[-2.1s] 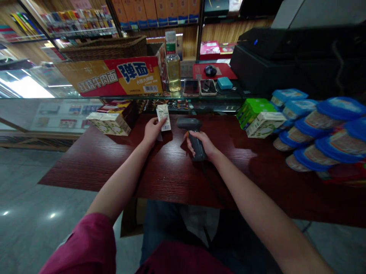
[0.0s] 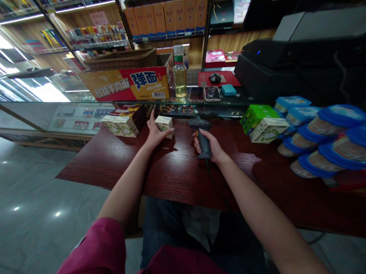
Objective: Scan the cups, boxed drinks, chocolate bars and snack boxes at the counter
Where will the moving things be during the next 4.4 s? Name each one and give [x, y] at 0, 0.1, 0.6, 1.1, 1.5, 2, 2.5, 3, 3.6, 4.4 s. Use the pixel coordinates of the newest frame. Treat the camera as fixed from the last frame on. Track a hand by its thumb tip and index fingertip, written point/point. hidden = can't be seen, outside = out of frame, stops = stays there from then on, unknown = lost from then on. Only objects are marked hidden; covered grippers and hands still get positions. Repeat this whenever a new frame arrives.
black handheld barcode scanner: [203, 138] [202, 137] [164, 147] [137, 153] [139, 153] [170, 147] [273, 170] [296, 178] [237, 154] [209, 141]
cream drink carton: [164, 126] [164, 126] [133, 146] [107, 136] [111, 131] stops
cream drink carton: [269, 130] [269, 130] [269, 130] [269, 130] [269, 130] [269, 130] [269, 130] [274, 130] [191, 128] [176, 128]
left hand: [172, 130]/[158, 114] [173, 129]/[155, 114] [140, 149]/[124, 143] [114, 140]/[97, 134] [116, 134]/[100, 129] [125, 143]/[104, 135] [242, 148]/[240, 133] [265, 136]/[271, 123] [188, 129]/[186, 115] [177, 135]/[171, 128]
right hand: [199, 129]/[195, 135] [198, 129]/[195, 135] [159, 140]/[158, 145] [131, 147]/[132, 150] [133, 147]/[134, 151] [166, 139]/[164, 144] [274, 161]/[263, 161] [304, 168]/[287, 167] [233, 145]/[226, 150] [206, 132]/[202, 138]

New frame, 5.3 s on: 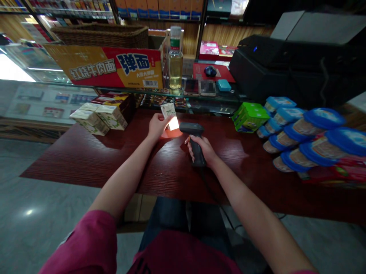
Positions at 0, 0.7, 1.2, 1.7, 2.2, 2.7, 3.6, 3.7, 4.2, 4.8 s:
black handheld barcode scanner: [195, 142] [202, 139] [202, 139] [190, 149] [175, 152] [175, 151] [256, 147] [257, 145] [258, 146] [213, 138]
cream drink carton: [170, 116] [167, 117] [161, 116] [148, 125] [112, 124] [111, 120] [110, 124] stops
green snack box: [253, 119] [253, 119] [253, 119] [253, 119] [253, 119] [253, 119] [253, 119] [253, 119] [251, 120] [175, 115]
left hand: [172, 116]/[166, 118] [164, 119]/[157, 107] [164, 122]/[155, 109] [152, 133]/[136, 121] [115, 135]/[86, 123] [114, 131]/[84, 118] [229, 135]/[229, 120] [238, 131]/[235, 119] [239, 128]/[239, 122] [171, 118]/[173, 119]
right hand: [189, 135]/[188, 142] [200, 130]/[195, 136] [199, 131]/[194, 137] [185, 139]/[181, 146] [170, 144]/[167, 150] [171, 144]/[168, 150] [261, 137]/[249, 141] [262, 135]/[250, 139] [263, 137]/[250, 140] [214, 130]/[206, 137]

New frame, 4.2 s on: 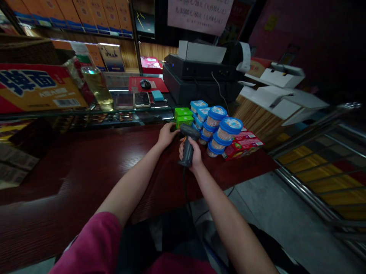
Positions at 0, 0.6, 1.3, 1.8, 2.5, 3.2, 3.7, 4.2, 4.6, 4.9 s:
black handheld barcode scanner: [188, 145] [147, 149] [139, 153] [140, 153] [140, 154] [139, 155] [137, 154] [174, 140] [193, 139] [194, 137]
green snack box: [184, 123] [104, 134] [106, 136] [95, 140] [89, 138] [57, 128] [60, 125] [55, 126] stops
left hand: [178, 131]/[177, 126] [100, 139]/[106, 139] [98, 139]/[103, 137] [85, 146]/[87, 138] [99, 142]/[79, 129] [65, 134]/[49, 118] [70, 130]/[50, 114] [132, 135]/[128, 119] [181, 127]/[181, 112] [180, 124]/[183, 115]
right hand: [188, 136]/[182, 141] [145, 141]/[140, 150] [133, 144]/[131, 154] [135, 145]/[132, 154] [134, 147]/[132, 155] [133, 147]/[131, 155] [132, 146]/[129, 154] [173, 131]/[169, 138] [194, 130]/[188, 136] [194, 127]/[188, 134]

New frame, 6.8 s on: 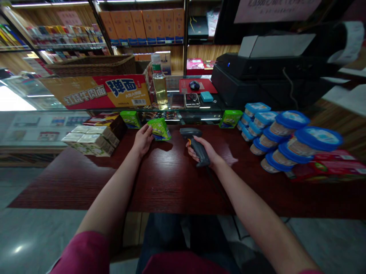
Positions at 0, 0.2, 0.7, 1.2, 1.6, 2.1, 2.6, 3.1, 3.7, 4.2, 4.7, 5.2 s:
black handheld barcode scanner: [196, 145] [189, 147] [167, 142] [169, 141] [169, 142] [178, 142] [235, 142] [239, 139] [216, 145] [187, 142] [188, 142] [192, 141]
green snack box: [160, 129] [149, 131] [140, 134] [133, 128] [131, 122] [131, 122] stops
green snack box: [230, 119] [230, 119] [230, 119] [230, 119] [230, 119] [230, 119] [230, 119] [231, 117] [172, 124] [158, 121] [159, 122] [167, 128]
left hand: [153, 126]/[152, 125] [142, 129]/[140, 123] [139, 135]/[122, 125] [138, 132]/[128, 124] [136, 127]/[127, 119] [140, 125]/[126, 116] [214, 129]/[213, 122] [224, 126]/[220, 122] [166, 127]/[167, 127] [154, 126]/[156, 125] [155, 126]/[156, 125] [160, 130]/[159, 126]
right hand: [193, 136]/[188, 146] [185, 139]/[181, 148] [163, 133]/[161, 140] [166, 132]/[162, 139] [167, 133]/[163, 139] [176, 133]/[171, 139] [237, 132]/[228, 137] [243, 129]/[233, 134] [213, 134]/[208, 143] [184, 132]/[180, 140] [186, 132]/[181, 141] [190, 131]/[184, 139]

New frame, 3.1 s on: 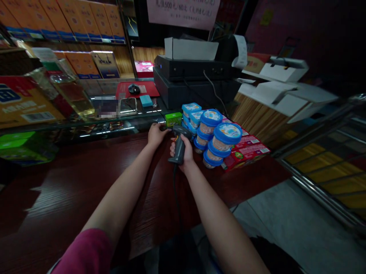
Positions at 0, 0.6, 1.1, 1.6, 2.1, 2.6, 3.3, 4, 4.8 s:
black handheld barcode scanner: [180, 143] [152, 158] [115, 162] [116, 161] [123, 159] [126, 158] [126, 159] [86, 173] [76, 173]
green snack box: [173, 119] [93, 142] [72, 142] [73, 143] [90, 147] [93, 152] [84, 156] outside [4, 161]
left hand: [170, 130]/[167, 126] [90, 147]/[94, 145] [72, 148]/[77, 146] [71, 148]/[76, 146] [80, 152]/[82, 146] [89, 163]/[89, 152] [106, 157]/[90, 144] [19, 176]/[0, 160] [23, 167]/[3, 149]
right hand: [181, 132]/[174, 139] [147, 146]/[143, 156] [109, 150]/[105, 162] [112, 150]/[106, 162] [119, 147]/[112, 159] [123, 146]/[115, 157] [123, 146]/[115, 157] [77, 160]/[74, 173] [68, 161]/[62, 173]

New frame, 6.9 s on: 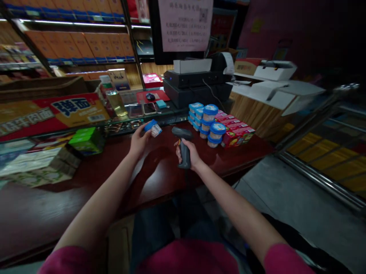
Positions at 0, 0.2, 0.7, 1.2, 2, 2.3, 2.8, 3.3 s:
black handheld barcode scanner: [184, 146] [161, 145] [155, 148] [155, 149] [155, 149] [155, 149] [170, 147] [221, 161]
snack cup with round blue lid: [153, 129] [137, 140] [133, 142] [121, 142] [107, 140] [107, 138] stops
left hand: [151, 130]/[149, 123] [136, 141]/[134, 134] [131, 144]/[131, 136] [120, 146]/[122, 138] [117, 148]/[110, 136] [117, 146]/[108, 134] [133, 144]/[130, 130] [216, 135]/[222, 122]
right hand: [182, 139]/[176, 145] [157, 138]/[153, 146] [150, 141]/[148, 151] [151, 141]/[149, 150] [150, 143]/[148, 150] [150, 143]/[148, 150] [168, 139]/[164, 146] [225, 152]/[215, 155]

